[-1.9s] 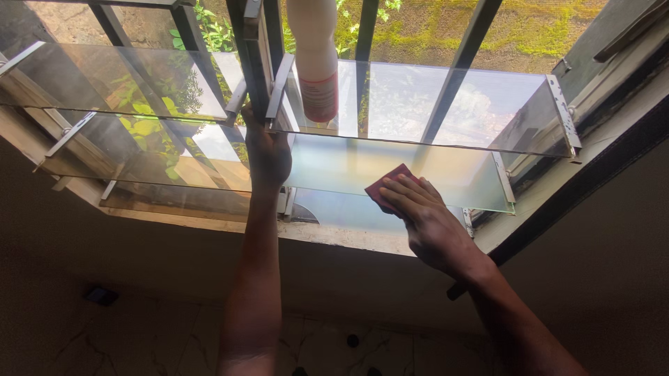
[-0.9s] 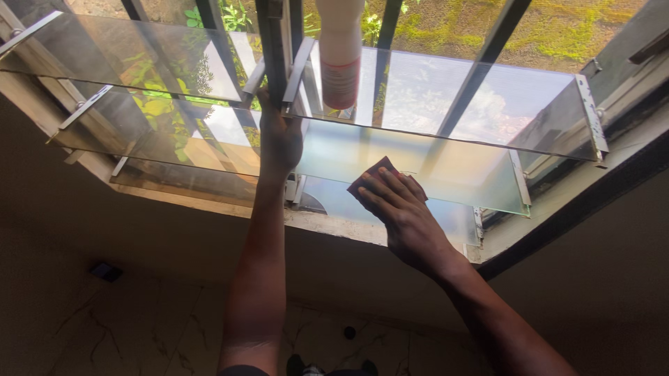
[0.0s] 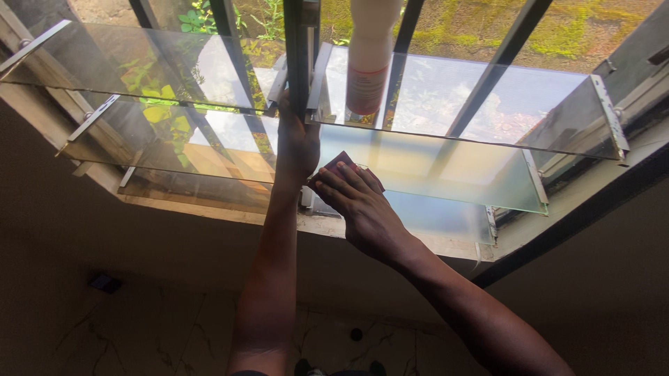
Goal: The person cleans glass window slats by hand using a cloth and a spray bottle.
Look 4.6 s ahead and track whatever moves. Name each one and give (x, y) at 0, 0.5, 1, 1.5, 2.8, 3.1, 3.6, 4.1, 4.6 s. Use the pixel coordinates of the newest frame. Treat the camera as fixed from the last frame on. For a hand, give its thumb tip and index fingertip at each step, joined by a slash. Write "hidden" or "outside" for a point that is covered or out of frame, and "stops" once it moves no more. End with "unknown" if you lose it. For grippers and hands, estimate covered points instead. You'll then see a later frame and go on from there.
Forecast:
folded dark red cleaning cloth: (341, 176) (422, 189) (500, 202) (529, 177) (497, 163) (492, 155) (506, 175) (484, 159) (419, 145)
right hand: (355, 207)/(314, 181) (441, 216)/(404, 197) (506, 226)/(483, 209) (541, 205)/(528, 167) (511, 174)/(494, 159) (503, 161)/(493, 160) (513, 187)/(500, 171) (482, 162)/(471, 153) (416, 148)/(407, 146)

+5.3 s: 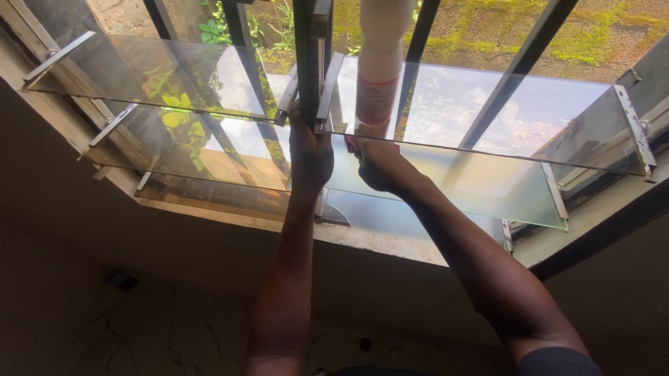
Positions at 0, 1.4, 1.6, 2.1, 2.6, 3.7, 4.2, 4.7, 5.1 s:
folded dark red cleaning cloth: (361, 145) (360, 168) (366, 164) (382, 166) (392, 161) (388, 153) (402, 161) (405, 164) (392, 163)
left hand: (323, 118)/(307, 94) (331, 120)/(313, 99) (336, 119)/(316, 98) (340, 114)/(322, 99) (340, 107)/(323, 102) (342, 111)/(322, 100) (344, 111)/(326, 103) (342, 110)/(322, 102) (338, 111)/(320, 102)
right hand: (356, 148)/(353, 147) (351, 185)/(342, 169) (361, 183)/(334, 171) (384, 182)/(356, 169) (380, 180)/(362, 174) (380, 176)/(355, 163) (413, 179)/(388, 164) (407, 180)/(388, 167) (397, 190)/(365, 180)

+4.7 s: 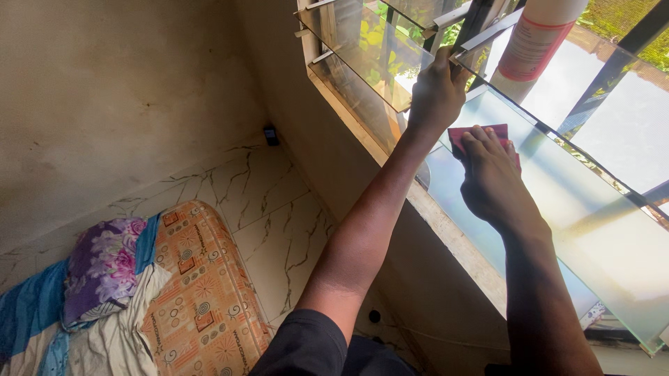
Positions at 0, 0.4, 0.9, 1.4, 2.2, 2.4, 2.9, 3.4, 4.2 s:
folded dark red cleaning cloth: (479, 143) (468, 134) (459, 137) (451, 134) (458, 148) (462, 148) (470, 136) (476, 134) (483, 131)
left hand: (467, 69)/(454, 52) (460, 66)/(450, 50) (458, 71)/(447, 56) (457, 79)/(446, 56) (460, 79)/(451, 53) (465, 80)/(454, 51) (461, 76)/(447, 49) stops
right hand: (468, 157)/(462, 137) (453, 161)/(433, 133) (449, 172)/(418, 131) (433, 159)/(413, 127) (460, 172)/(438, 146) (457, 163)/(439, 143) (452, 149)/(440, 139) (454, 144)/(439, 135) (458, 146)/(443, 124)

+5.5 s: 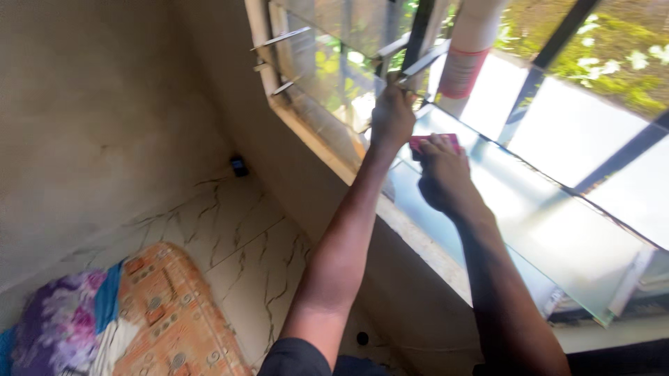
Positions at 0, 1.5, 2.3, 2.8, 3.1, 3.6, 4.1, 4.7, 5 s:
folded dark red cleaning cloth: (436, 147) (414, 125) (445, 166) (455, 179) (454, 178) (454, 178) (455, 182) (450, 173) (439, 163)
left hand: (411, 94)/(404, 83) (406, 98)/(399, 70) (407, 102)/(396, 82) (406, 101)/(398, 84) (407, 102)/(400, 87) (404, 99)/(393, 79) (403, 99)/(391, 75) stops
right hand: (425, 162)/(417, 151) (404, 130)/(395, 124) (435, 175)/(434, 162) (419, 198)/(451, 174) (417, 200)/(449, 170) (417, 199)/(447, 171) (425, 194)/(453, 176) (427, 175)/(446, 164) (413, 163)/(432, 151)

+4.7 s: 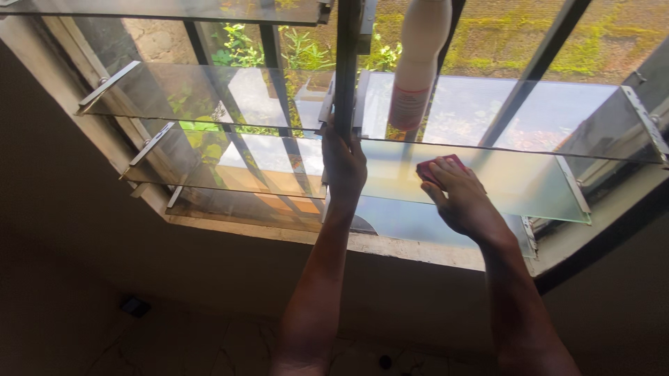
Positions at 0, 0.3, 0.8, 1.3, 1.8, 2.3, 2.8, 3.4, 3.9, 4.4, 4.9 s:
folded dark red cleaning cloth: (441, 171) (426, 169) (441, 183) (493, 184) (509, 174) (505, 176) (517, 193) (516, 192) (504, 186) (471, 184) (419, 173)
right hand: (426, 185)/(428, 166) (406, 182)/(408, 162) (430, 196)/(424, 180) (487, 192)/(485, 177) (506, 180)/(506, 165) (496, 183)/(506, 164) (508, 205)/(515, 185) (507, 203)/(513, 184) (494, 193)/(501, 178) (458, 194)/(463, 174) (403, 186)/(407, 165)

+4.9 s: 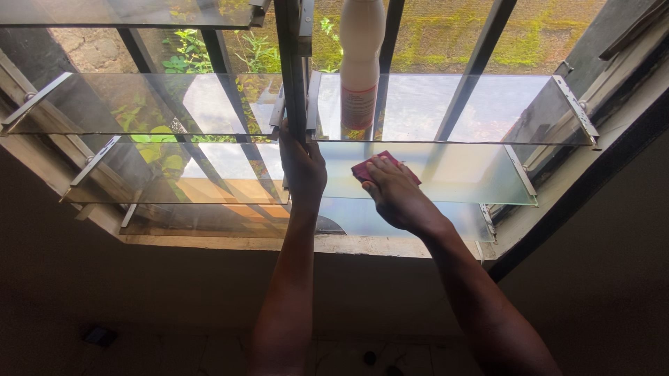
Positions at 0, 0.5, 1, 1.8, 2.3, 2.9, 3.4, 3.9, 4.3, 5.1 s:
folded dark red cleaning cloth: (379, 170) (349, 162) (346, 155) (373, 157) (429, 158) (474, 157) (387, 176) (448, 190) (466, 188) (411, 168)
right hand: (365, 184)/(368, 163) (327, 183)/(320, 169) (322, 167)/(308, 152) (368, 169)/(362, 163) (425, 163)/(417, 156) (473, 150)/(473, 153) (375, 193)/(362, 179) (447, 206)/(436, 187) (454, 215)/(462, 179) (406, 176)/(397, 170)

